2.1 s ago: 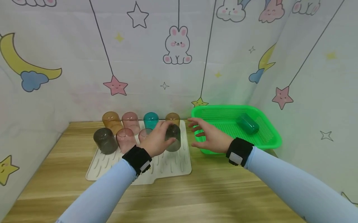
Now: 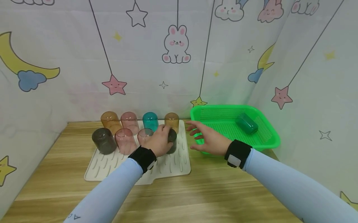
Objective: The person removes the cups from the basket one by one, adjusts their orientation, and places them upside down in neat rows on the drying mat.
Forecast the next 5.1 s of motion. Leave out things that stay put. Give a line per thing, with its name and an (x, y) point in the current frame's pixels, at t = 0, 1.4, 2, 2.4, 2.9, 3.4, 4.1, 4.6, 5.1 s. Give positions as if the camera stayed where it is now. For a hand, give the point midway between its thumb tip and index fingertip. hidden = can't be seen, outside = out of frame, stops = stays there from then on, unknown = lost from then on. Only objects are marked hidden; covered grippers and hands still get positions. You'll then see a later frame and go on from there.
teal translucent cup: (247, 123) (247, 123) (247, 123) (243, 123) (241, 122) (241, 122) (241, 123) (240, 126) (238, 128)
left hand: (169, 134) (167, 139) (166, 142) (166, 143) stops
right hand: (184, 134) (221, 115) (237, 118) (241, 121) (242, 124) (243, 128) (242, 125) (243, 129) (240, 129)

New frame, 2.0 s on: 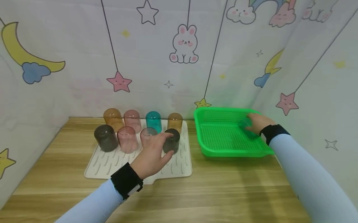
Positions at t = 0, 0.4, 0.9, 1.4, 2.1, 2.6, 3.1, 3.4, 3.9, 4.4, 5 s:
teal translucent cup: (248, 126) (248, 127) (246, 126) (246, 126) (246, 126) (244, 130) (243, 131) (242, 129) (239, 124) (232, 120) (219, 127)
right hand: (242, 122) (245, 125) (246, 128) (246, 132) (246, 129) (246, 133) (244, 133) (243, 130) (238, 124) (231, 120) (220, 126)

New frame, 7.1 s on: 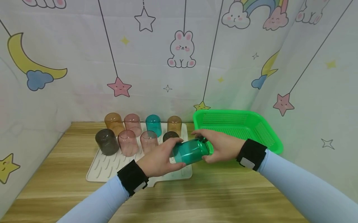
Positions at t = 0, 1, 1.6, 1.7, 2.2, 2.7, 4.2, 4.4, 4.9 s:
teal translucent cup: (191, 151) (188, 150) (188, 148) (188, 148) (190, 149) (189, 151) (156, 150) (144, 150) (125, 153)
left hand: (181, 151) (180, 151) (180, 149) (180, 150) (179, 145) (187, 144) (154, 143) (141, 142) (122, 146)
right hand: (193, 145) (187, 143) (187, 143) (187, 144) (188, 144) (187, 147) stops

